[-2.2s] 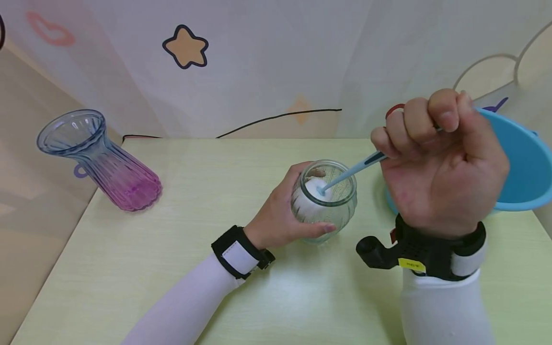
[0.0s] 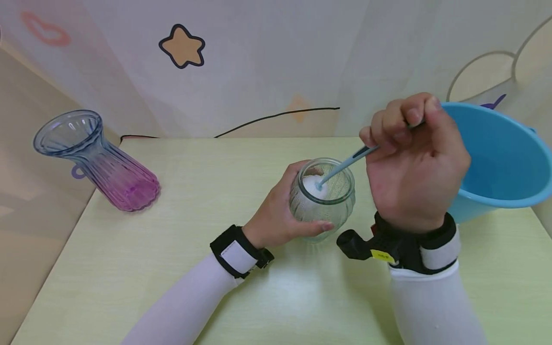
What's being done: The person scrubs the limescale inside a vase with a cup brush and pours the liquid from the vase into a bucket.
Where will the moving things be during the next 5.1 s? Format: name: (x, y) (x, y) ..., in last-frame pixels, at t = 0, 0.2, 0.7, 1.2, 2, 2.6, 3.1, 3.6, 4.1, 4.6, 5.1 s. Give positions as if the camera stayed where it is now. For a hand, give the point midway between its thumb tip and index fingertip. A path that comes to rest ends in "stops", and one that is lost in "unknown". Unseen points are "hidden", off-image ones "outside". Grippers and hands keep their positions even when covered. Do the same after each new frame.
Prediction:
blue-handled cup brush with white sponge head: (348, 162) (352, 161) (348, 171) (334, 178) (319, 193) (324, 193) (338, 188) (341, 190) (333, 195) (329, 191) (326, 193)
right hand: (412, 121) (423, 119) (413, 139) (350, 153) (314, 171) (322, 172) (355, 179) (366, 186) (340, 171) (324, 161) (320, 164)

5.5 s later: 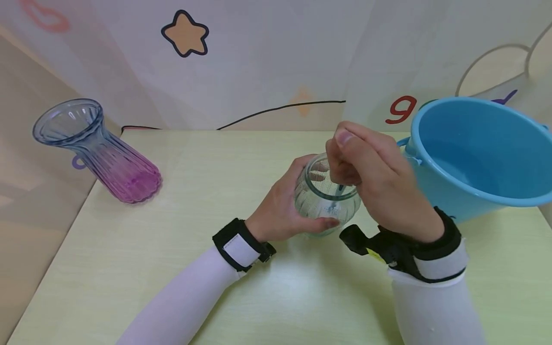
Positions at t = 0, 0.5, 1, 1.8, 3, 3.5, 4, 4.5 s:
blue-handled cup brush with white sponge head: (340, 190) (354, 181) (364, 170) (344, 180) (327, 192) (342, 177) (365, 164) (341, 173)
right hand: (341, 155) (392, 136) (408, 106) (354, 123) (313, 156) (361, 127) (428, 105) (383, 118)

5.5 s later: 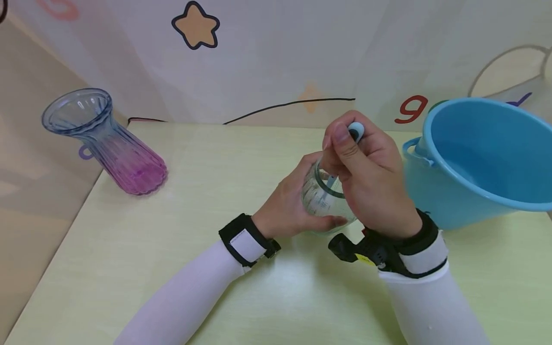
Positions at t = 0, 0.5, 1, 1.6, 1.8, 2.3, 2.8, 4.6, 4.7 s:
clear ribbed glass vase: (326, 197) (334, 192) (338, 193) stops
blue-handled cup brush with white sponge head: (330, 182) (342, 173) (364, 169) (376, 160) (386, 160) (396, 159) (420, 158) hidden (498, 225)
right hand: (330, 140) (371, 129) (416, 118) (448, 111) (471, 109) (499, 111) outside unknown

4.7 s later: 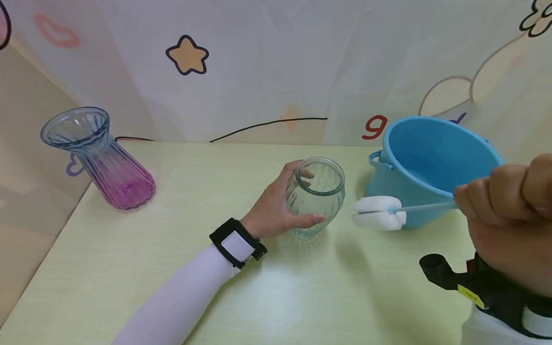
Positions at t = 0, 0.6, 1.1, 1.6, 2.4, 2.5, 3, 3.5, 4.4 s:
blue-handled cup brush with white sponge head: (430, 206) (396, 202) (378, 195) (376, 198) (376, 218) (376, 221) (370, 230) (370, 235) (379, 229)
right hand: (525, 193) (430, 197) (411, 197) (394, 196) (383, 226) (381, 231) (377, 246) (375, 255) (350, 222)

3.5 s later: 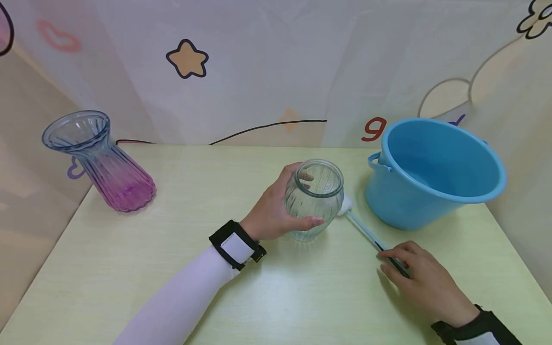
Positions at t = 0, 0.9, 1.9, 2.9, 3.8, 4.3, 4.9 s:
clear ribbed glass vase: (314, 199) (314, 199) (314, 198) (314, 198) (371, 162) (390, 155) (399, 154)
left hand: (317, 192) (317, 192) (317, 193) (312, 202) (352, 163) (368, 156) (372, 157)
right hand: (375, 257) (350, 223) (317, 198) (311, 207) (344, 183) (367, 168) (375, 164)

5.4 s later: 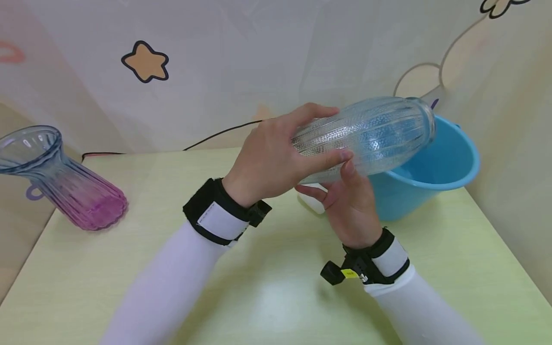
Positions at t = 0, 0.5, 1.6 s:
clear ribbed glass vase: (366, 137) (365, 132) (381, 137)
left hand: (341, 138) (345, 125) (375, 128)

